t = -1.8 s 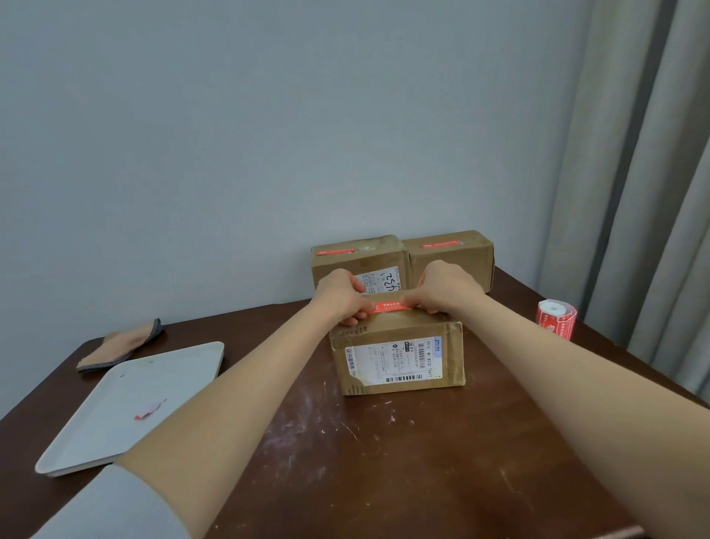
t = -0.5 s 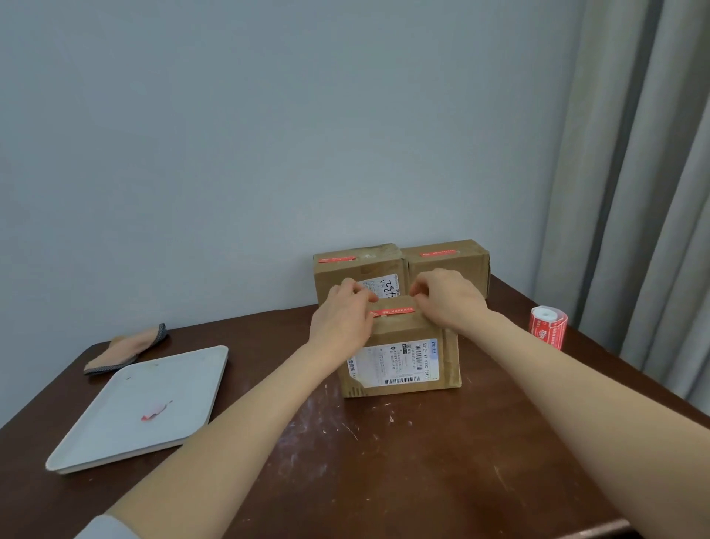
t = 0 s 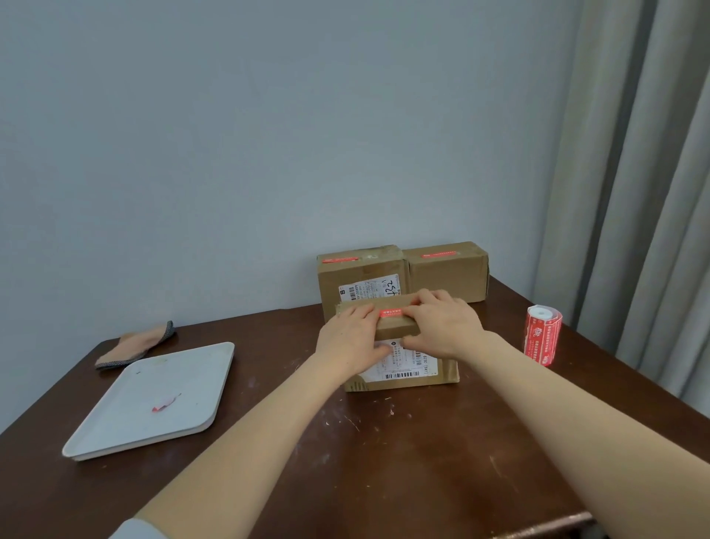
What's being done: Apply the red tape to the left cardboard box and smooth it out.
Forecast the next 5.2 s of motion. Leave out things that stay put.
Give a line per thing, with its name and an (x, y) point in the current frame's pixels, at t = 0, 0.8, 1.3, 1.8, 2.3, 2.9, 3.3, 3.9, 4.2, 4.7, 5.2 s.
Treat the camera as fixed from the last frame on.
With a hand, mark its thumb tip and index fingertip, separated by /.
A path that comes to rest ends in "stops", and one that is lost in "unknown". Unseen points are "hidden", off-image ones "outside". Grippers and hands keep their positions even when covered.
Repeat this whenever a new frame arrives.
right hand: (397, 337)/(400, 313) (393, 345)/(400, 302) (395, 345)/(402, 306) (401, 345)/(414, 314) (398, 344)/(410, 304) (395, 344)/(413, 312) (385, 346)/(393, 309) (389, 344)/(387, 305) (396, 345)/(411, 315) (391, 349)/(389, 302) (400, 346)/(410, 316)

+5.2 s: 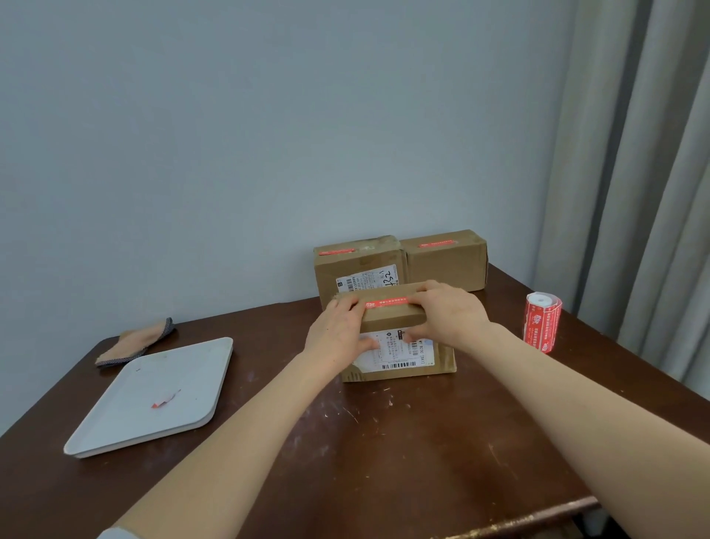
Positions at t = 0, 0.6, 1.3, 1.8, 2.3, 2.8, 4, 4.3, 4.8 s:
cardboard box with white shipping label: (394, 335) (394, 335) (394, 335) (394, 335) (390, 333) (388, 319) (394, 321) stops
left hand: (382, 338)/(368, 295) (378, 334)/(372, 292) (379, 331)/(371, 296) (375, 331)/(373, 292) (350, 354)/(338, 338) (343, 304)/(333, 290) (345, 293)/(343, 294) (348, 288)/(345, 292) (389, 285)/(388, 273)
right hand: (397, 336)/(408, 306) (397, 334)/(401, 294) (404, 333)/(409, 299) (410, 334)/(409, 295) (424, 343)/(439, 311) (431, 270)/(432, 279) (404, 290)/(429, 271) (408, 286)/(430, 258) (408, 284)/(430, 263)

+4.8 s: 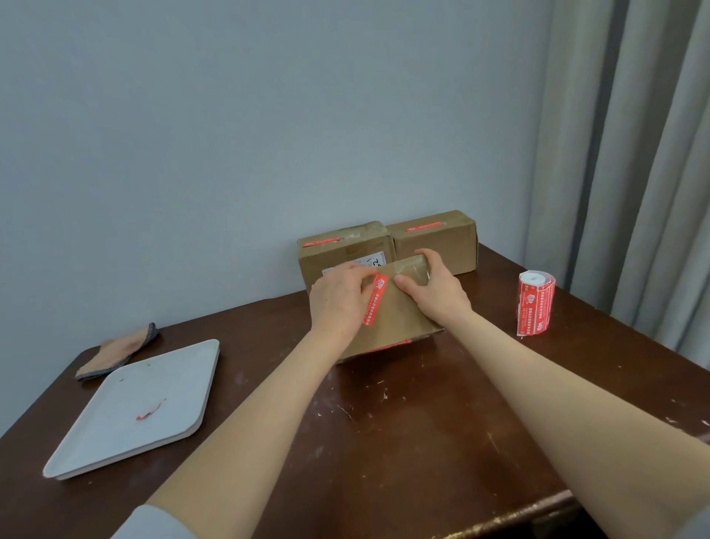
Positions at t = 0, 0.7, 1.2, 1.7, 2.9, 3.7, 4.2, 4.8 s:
left hand: (375, 274)/(374, 262) (373, 270)/(375, 268) (376, 268)/(373, 269) (375, 266)/(366, 269) (381, 275)/(377, 281) (384, 275)/(380, 282) stops

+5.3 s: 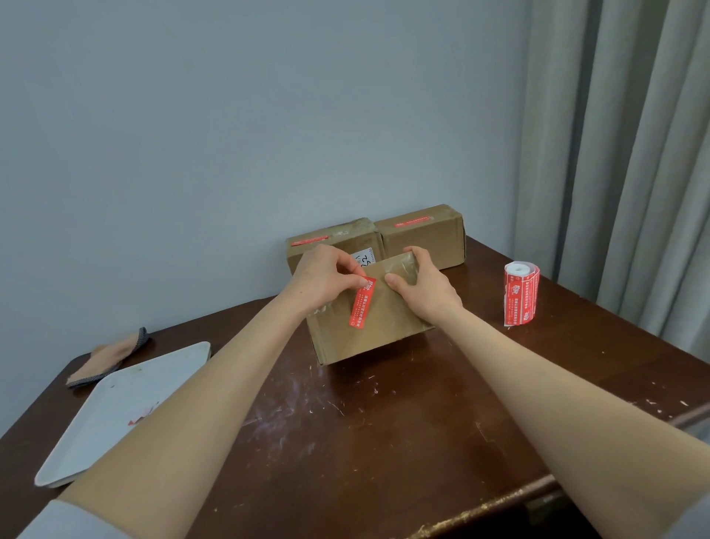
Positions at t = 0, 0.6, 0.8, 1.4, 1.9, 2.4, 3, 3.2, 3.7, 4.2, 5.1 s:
cardboard box with white shipping label: (369, 310) (369, 311) (369, 311) (369, 312) (380, 336) stops
red tape strip: (363, 302) (362, 302) (362, 302) (362, 284) (353, 277) (347, 266) (343, 262) (343, 265) (340, 263) (339, 263) (363, 267)
left hand: (370, 280)/(368, 280) (371, 279)/(367, 280) (371, 279)/(367, 280) (366, 266)/(364, 265) (355, 275)/(350, 272) (340, 262)/(330, 260) (318, 259)/(319, 259) (324, 258)/(326, 264) (304, 244)/(309, 250) (336, 266)/(329, 261) (344, 264)/(344, 267)
right hand: (386, 271)/(407, 247) (386, 271)/(407, 247) (386, 271)/(407, 247) (386, 273)/(407, 249) (400, 311)/(403, 279) (357, 258)/(380, 278) (372, 262)/(365, 270) (365, 264)/(359, 275) (356, 258)/(351, 268) (347, 258)/(363, 266) (385, 261)/(386, 262)

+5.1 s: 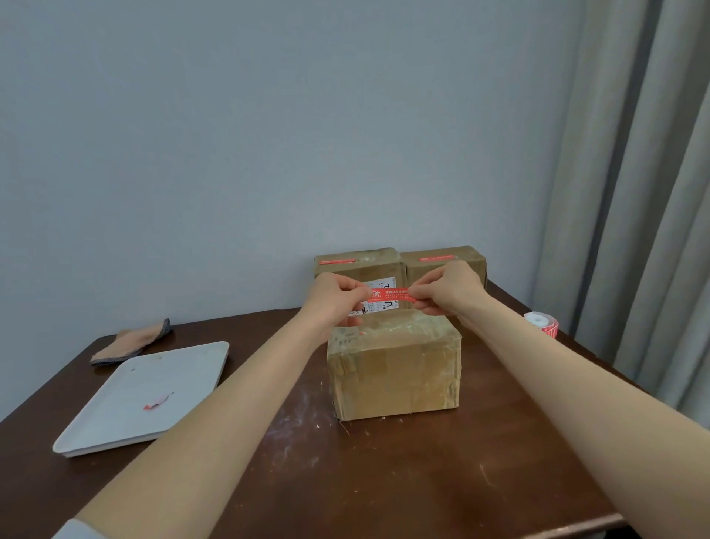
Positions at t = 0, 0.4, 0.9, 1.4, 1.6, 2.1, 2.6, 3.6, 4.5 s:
red tape strip: (389, 295) (391, 291) (389, 295) (390, 316) (388, 321) (385, 327) (387, 326) (386, 328) (390, 320)
left hand: (371, 289)/(372, 292) (372, 283)/(374, 284) (367, 286)/(368, 287) (369, 314)/(353, 295) (369, 316)/(355, 296) (361, 321)/(352, 298) (364, 320)/(352, 298) (364, 324)/(351, 302) (384, 347)/(376, 313)
right hand: (410, 292)/(410, 293) (409, 291)/(410, 293) (403, 297)/(407, 298) (409, 314)/(413, 315) (402, 319)/(411, 316) (405, 316)/(410, 315) (415, 318)/(421, 316) (406, 321)/(421, 317) (388, 354)/(406, 320)

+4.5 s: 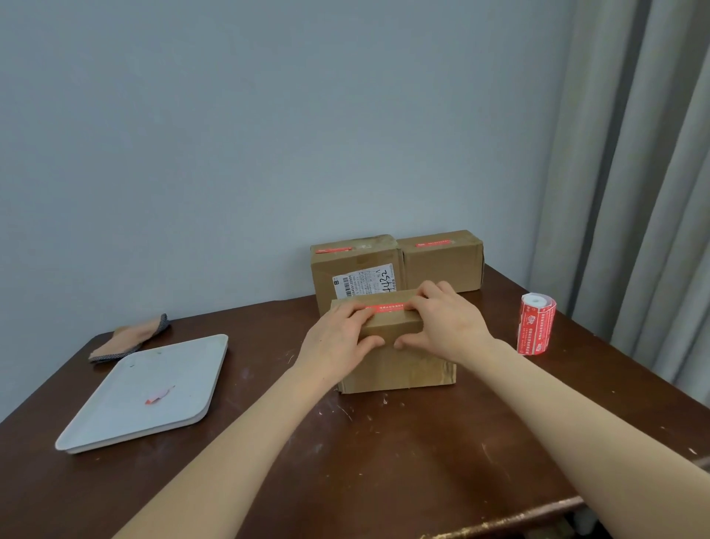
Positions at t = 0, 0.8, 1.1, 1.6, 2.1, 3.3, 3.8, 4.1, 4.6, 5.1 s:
left hand: (384, 333)/(375, 300) (393, 337)/(382, 293) (390, 338)/(370, 291) (394, 341)/(385, 295) (389, 341)/(369, 294) (383, 341)/(368, 295) (387, 339)/(375, 299) (399, 341)/(390, 291) (386, 339)/(373, 298) (393, 339)/(379, 294)
right hand: (388, 340)/(405, 305) (383, 348)/(395, 303) (386, 346)/(409, 301) (388, 348)/(388, 298) (394, 347)/(412, 302) (398, 346)/(415, 302) (401, 343)/(415, 309) (392, 346)/(395, 295) (400, 345)/(415, 309) (394, 346)/(399, 291)

